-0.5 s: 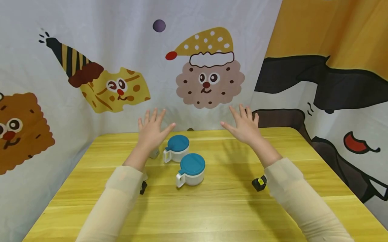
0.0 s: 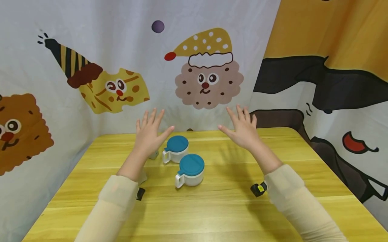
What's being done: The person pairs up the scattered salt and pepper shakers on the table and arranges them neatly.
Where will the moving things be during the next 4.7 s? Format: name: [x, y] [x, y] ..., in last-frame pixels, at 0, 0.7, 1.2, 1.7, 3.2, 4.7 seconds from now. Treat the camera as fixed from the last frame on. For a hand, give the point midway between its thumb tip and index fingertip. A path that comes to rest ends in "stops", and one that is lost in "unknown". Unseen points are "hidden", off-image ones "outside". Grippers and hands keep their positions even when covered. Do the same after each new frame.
left hand: [169, 118] [161, 124] [153, 130] [147, 135] [133, 151] [135, 159]

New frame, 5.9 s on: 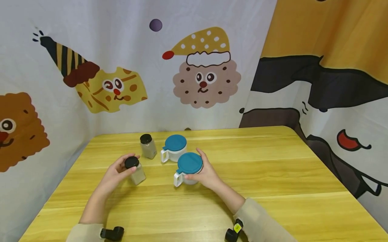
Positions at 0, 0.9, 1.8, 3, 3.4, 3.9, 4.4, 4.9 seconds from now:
white seasoning pot with blue lid: [190, 168] [190, 169] [190, 170] [195, 169] [199, 168] [202, 168] [210, 170] [216, 172]
glass shaker with black cap: [135, 171] [135, 171] [136, 171] [140, 169] [145, 169] [150, 170] [156, 171] [161, 172]
left hand: [136, 161] [135, 162] [135, 162] [139, 161] [145, 160] [151, 161] [157, 163] [163, 165]
right hand: [192, 162] [190, 165] [190, 166] [195, 164] [198, 163] [202, 164] [209, 166] [216, 169]

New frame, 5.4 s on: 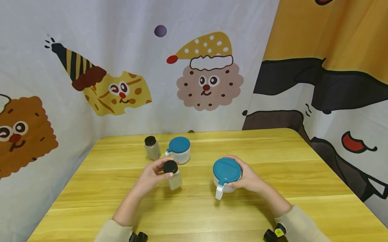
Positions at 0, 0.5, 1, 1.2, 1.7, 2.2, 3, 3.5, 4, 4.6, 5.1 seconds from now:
white seasoning pot with blue lid: [227, 175] [236, 176] [245, 178] [249, 178] [256, 179] [260, 179] [267, 178] [269, 179] [270, 180] stops
glass shaker with black cap: [173, 175] [182, 174] [191, 175] [194, 175] [203, 175] [212, 174] [226, 176] [231, 178] [236, 179] [241, 179] [243, 180]
left hand: [174, 168] [185, 168] [194, 168] [197, 168] [206, 168] [218, 169] [232, 170] [238, 171] [243, 172] [249, 172] [251, 174]
right hand: [227, 172] [237, 173] [246, 174] [250, 175] [257, 175] [261, 175] [268, 173] [271, 174] stops

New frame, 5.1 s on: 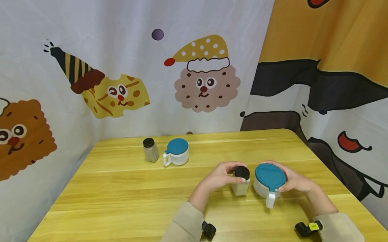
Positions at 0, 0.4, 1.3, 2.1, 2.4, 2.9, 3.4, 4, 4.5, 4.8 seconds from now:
left hand: [248, 175] [249, 175] [251, 177] [252, 176] [252, 177] [250, 173] [248, 171] [247, 168] [246, 166] [243, 164]
right hand: [271, 176] [270, 175] [272, 176] [272, 175] [272, 174] [274, 170] [275, 166] [276, 160] [276, 157] [277, 155]

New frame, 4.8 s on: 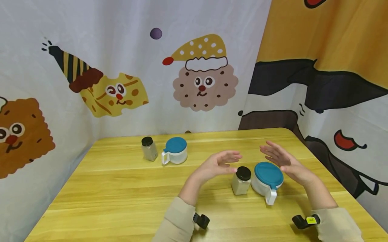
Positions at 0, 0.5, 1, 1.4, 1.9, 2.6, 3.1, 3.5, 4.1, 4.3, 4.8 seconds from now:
left hand: [240, 162] [231, 155] [221, 149] [209, 146] [201, 146] [192, 146] [187, 147] [180, 146] [172, 146] [169, 146] [164, 146]
right hand: [274, 153] [273, 152] [272, 151] [267, 150] [263, 150] [252, 148] [247, 147] [241, 145] [231, 142] [229, 142] [222, 141]

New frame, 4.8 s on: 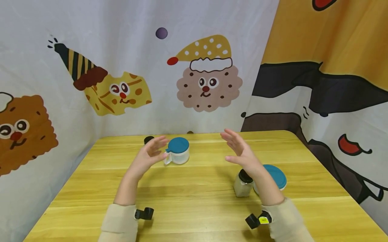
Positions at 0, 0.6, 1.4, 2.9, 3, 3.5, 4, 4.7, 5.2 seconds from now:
left hand: [167, 146] [164, 144] [157, 141] [146, 139] unknown
right hand: [225, 143] [218, 141] [208, 143] [196, 145] [195, 145] [193, 145] [191, 144] [187, 145] [185, 144]

